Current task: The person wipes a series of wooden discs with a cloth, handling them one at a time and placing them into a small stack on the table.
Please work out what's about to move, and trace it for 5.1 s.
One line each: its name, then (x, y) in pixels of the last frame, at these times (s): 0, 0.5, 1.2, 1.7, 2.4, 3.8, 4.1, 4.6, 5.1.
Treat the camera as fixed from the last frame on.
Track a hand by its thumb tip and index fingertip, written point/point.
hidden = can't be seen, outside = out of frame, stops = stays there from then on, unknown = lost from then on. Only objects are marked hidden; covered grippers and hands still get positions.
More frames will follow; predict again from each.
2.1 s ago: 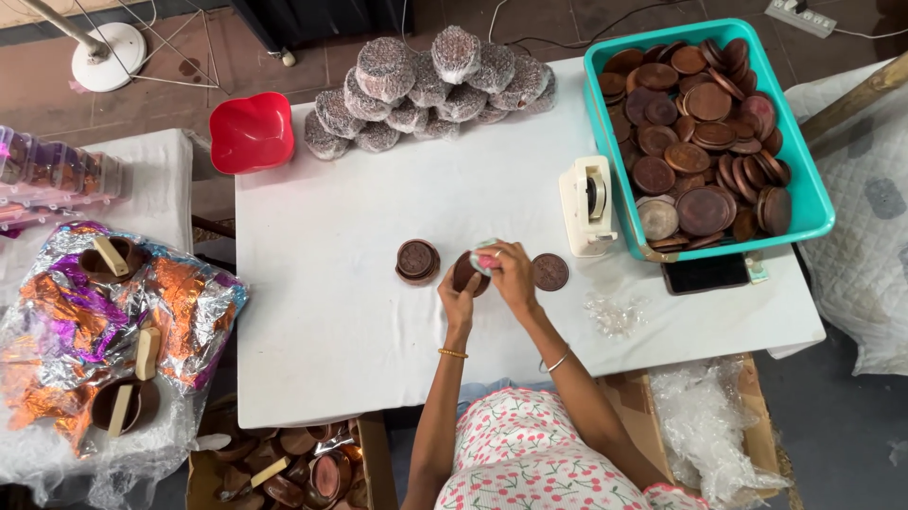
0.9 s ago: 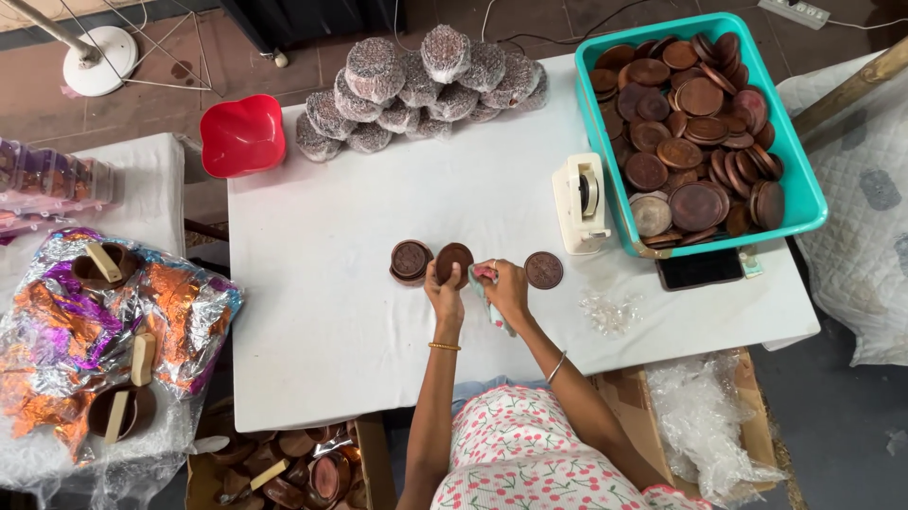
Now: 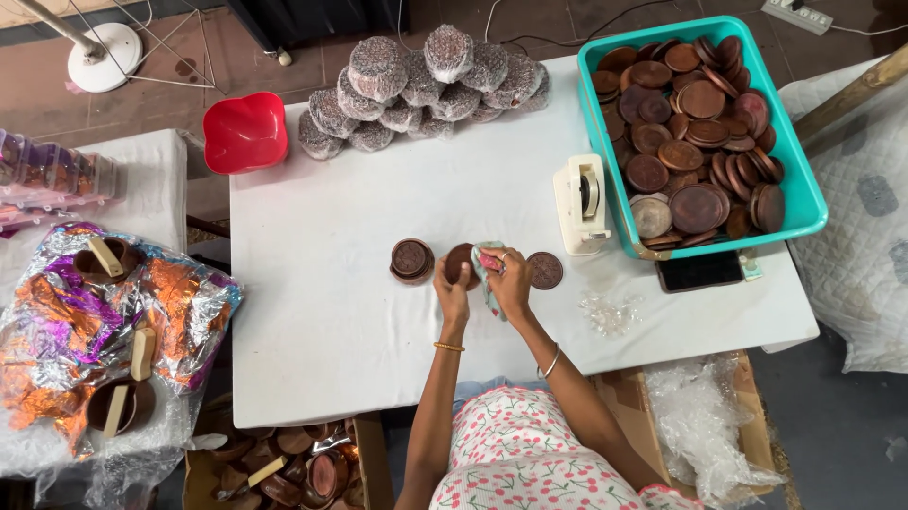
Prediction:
round brown wooden disc: (461, 265) (442, 261) (452, 263) (455, 264) (461, 277) (440, 285) (437, 312) (448, 317) (469, 288)
floral wiping cloth: (488, 268) (487, 283) (469, 269) (467, 290) (463, 271) (478, 272) (488, 261) (493, 270) (494, 273)
left hand: (468, 262)/(461, 254) (417, 259)/(428, 243) (423, 259)/(439, 238) (425, 258)/(445, 238) (421, 269)/(460, 247) (408, 276)/(442, 265) (425, 297)/(436, 295) (434, 303)/(443, 301) (442, 285)/(473, 271)
right hand: (488, 264)/(484, 247) (477, 277)/(477, 263) (471, 283)/(464, 268) (467, 300)/(455, 287) (469, 276)/(455, 260) (484, 251)/(491, 229) (514, 263)/(529, 250) (487, 275)/(502, 270) (499, 266)/(503, 244)

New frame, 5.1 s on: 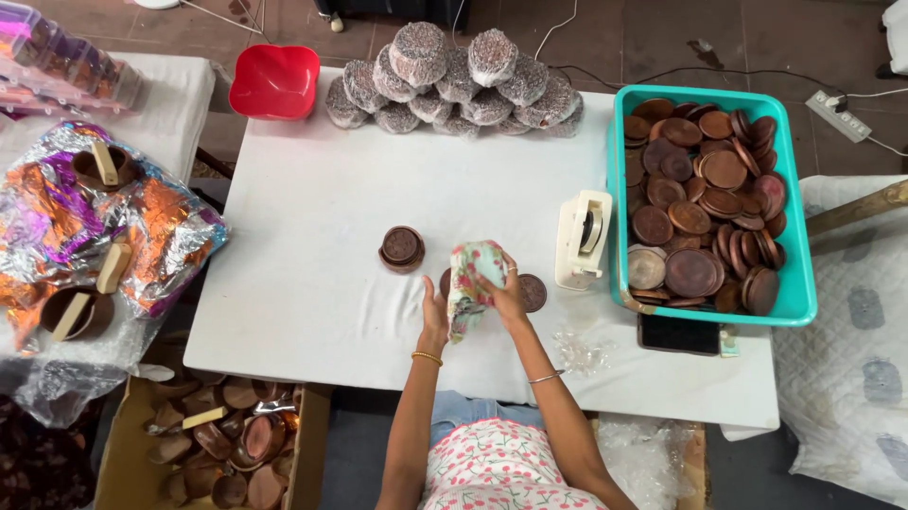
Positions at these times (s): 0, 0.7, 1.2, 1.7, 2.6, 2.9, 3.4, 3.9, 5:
round brown wooden disc: (448, 286) (421, 274) hidden hidden hidden (442, 283) hidden hidden (440, 265)
floral wiping cloth: (475, 278) (482, 267) (436, 253) (429, 255) (432, 254) (449, 249) (443, 246) (456, 244) (419, 257)
left hand: (423, 275)/(457, 271) (395, 261)/(425, 260) (398, 263)/(441, 258) (394, 257)/(426, 246) (397, 256)/(436, 247) (421, 259)/(454, 261) (400, 256)/(440, 247) (439, 251)/(469, 245) (373, 257)/(423, 245)
right hand: (481, 272)/(492, 253) (477, 277)/(485, 263) (429, 273)/(423, 255) (416, 277)/(415, 252) (416, 270)/(425, 246) (440, 245)/(449, 246) (431, 270)/(426, 246) (434, 269)/(424, 250) (410, 285)/(407, 262)

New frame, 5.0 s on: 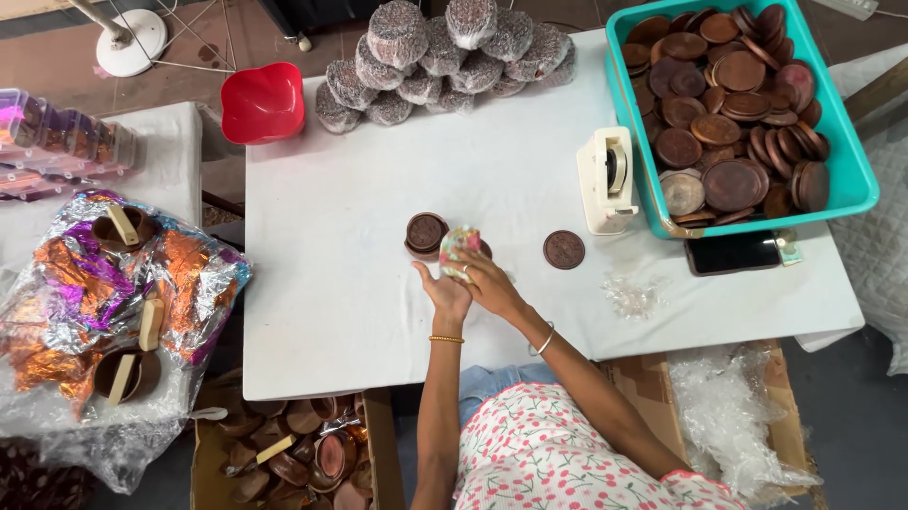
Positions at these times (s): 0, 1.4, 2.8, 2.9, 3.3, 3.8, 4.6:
round brown wooden disc: (480, 254) (475, 257) (496, 241) (499, 241) (473, 249) (473, 252) (473, 257)
floral wiping cloth: (460, 249) (490, 240) (475, 231) (473, 231) (464, 270) (471, 240) (477, 219)
left hand: (411, 261)/(457, 238) (429, 261)/(470, 239) (449, 251)/(469, 238) (449, 253)/(470, 238) (439, 267)/(462, 256) (449, 251)/(471, 238) (441, 258)/(474, 246)
right hand: (457, 280)/(449, 257) (485, 247)/(482, 235) (460, 255)/(457, 233) (459, 252)/(460, 236) (460, 268)/(463, 265) (459, 256)/(462, 242) (469, 230)/(463, 220)

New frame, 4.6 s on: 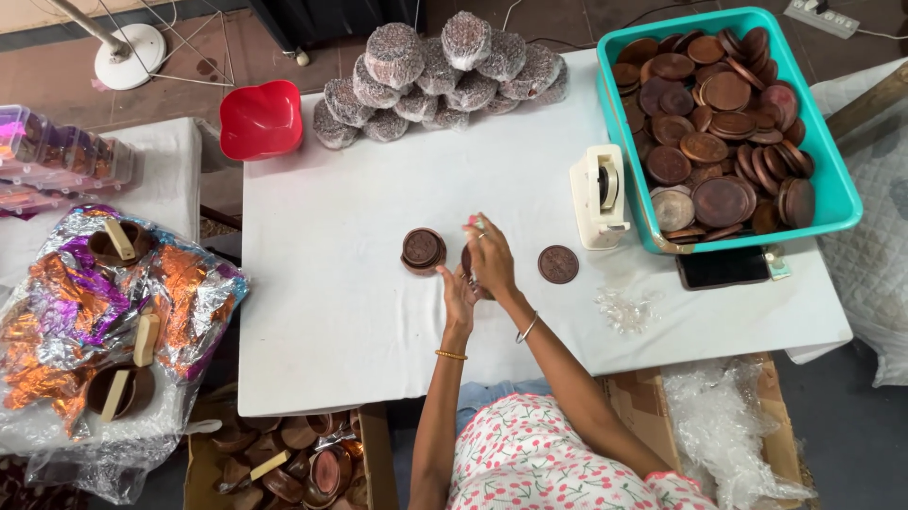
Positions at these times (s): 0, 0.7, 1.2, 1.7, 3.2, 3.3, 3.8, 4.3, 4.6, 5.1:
round brown wooden disc: (471, 266) (475, 262) (478, 258) (477, 271) hidden hidden (485, 281) (474, 269) (475, 261) (477, 257)
floral wiping cloth: (475, 228) (476, 233) (494, 249) (480, 237) (465, 253) (463, 253) (484, 251) (481, 239) (488, 246) (495, 244)
left hand: (440, 268)/(472, 255) (445, 267)/(475, 251) (468, 259)/(480, 251) (458, 257)/(485, 258) (455, 257)/(484, 237) (459, 256)/(490, 237) (476, 265)/(496, 257) (443, 257)/(477, 248) (434, 259)/(476, 246) (447, 259)/(481, 249)
right hand: (467, 239)/(461, 229) (477, 247)/(469, 229) (492, 236)/(487, 235) (484, 242)/(476, 230) (467, 276)/(456, 250) (461, 287)/(446, 261) (475, 239)/(479, 245) (475, 255)/(466, 236) (486, 248)/(484, 231) (494, 258)/(495, 236)

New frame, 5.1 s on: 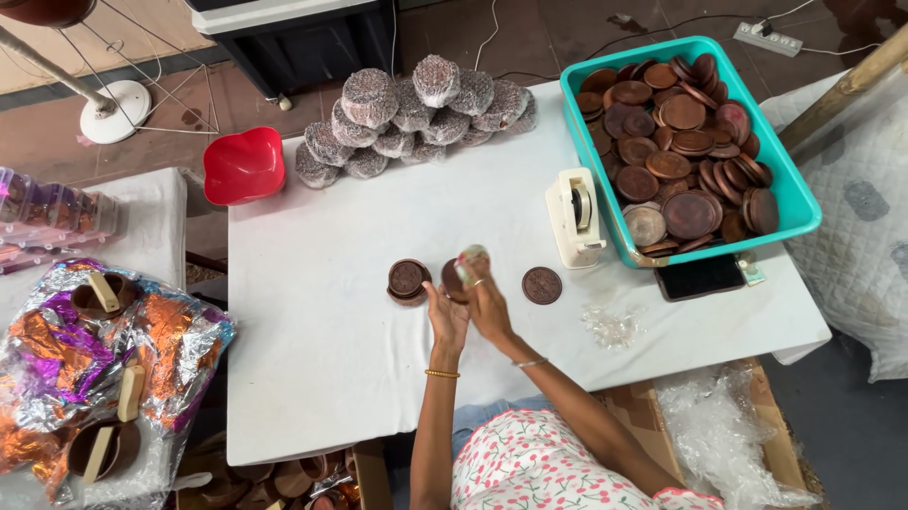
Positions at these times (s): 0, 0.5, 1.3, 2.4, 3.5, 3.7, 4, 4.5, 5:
round brown wooden disc: (455, 279) (460, 286) (466, 296) (469, 294) hidden hidden hidden (468, 311) hidden
floral wiping cloth: (471, 265) (461, 271) (479, 307) (478, 290) (447, 297) (450, 299) (459, 295) (460, 285) (456, 281)
left hand: (426, 283)/(458, 271) (441, 286)/(448, 278) (455, 296)/(472, 305) (456, 291)/(476, 286) (451, 296)/(459, 286) (442, 292)/(452, 274) (462, 299)/(468, 294) (457, 291)/(466, 282) (424, 289)/(455, 272)
right hand: (470, 279)/(471, 257) (448, 297)/(439, 277) (480, 272)/(481, 267) (486, 261)/(476, 256) (454, 286)/(447, 281) (442, 313)/(460, 274) (452, 307)/(463, 272) (461, 292)/(466, 284) (444, 317)/(439, 279)

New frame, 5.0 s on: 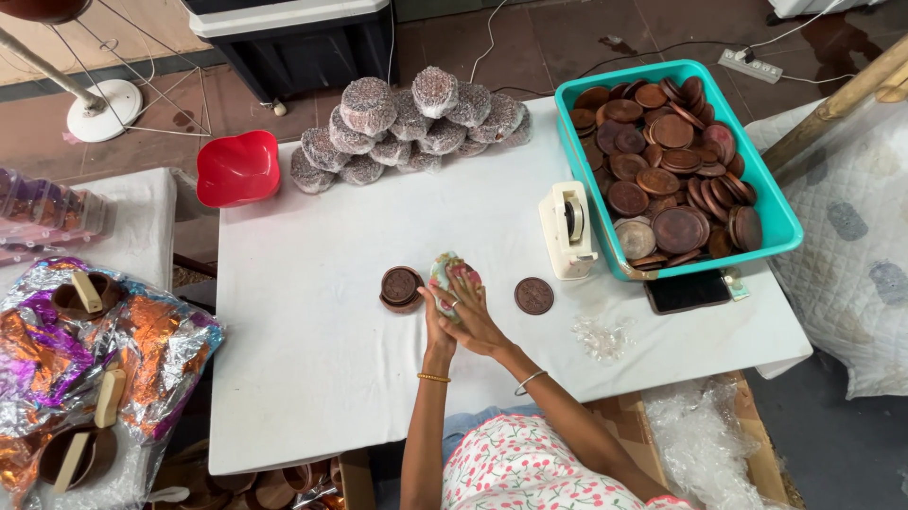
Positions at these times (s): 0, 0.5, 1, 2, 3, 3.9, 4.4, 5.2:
round brown wooden disc: hidden hidden hidden hidden hidden (458, 300) (474, 281) (472, 293)
floral wiping cloth: (451, 280) (439, 278) (450, 266) (457, 273) (459, 277) (467, 279) (462, 294) (471, 278)
left hand: (418, 288)/(449, 274) (419, 293)/(440, 279) (423, 294)/(441, 279) (462, 301)/(464, 293) (469, 306)/(470, 298) (466, 297)/(464, 291) (475, 288)/(468, 279) (469, 301)/(475, 284)
right hand: (437, 316)/(434, 279) (435, 305)/(423, 284) (437, 301)/(428, 279) (463, 273)/(452, 272) (461, 283)/(458, 281) (474, 266)/(459, 271) (485, 266)/(459, 278) (498, 266)/(482, 271)

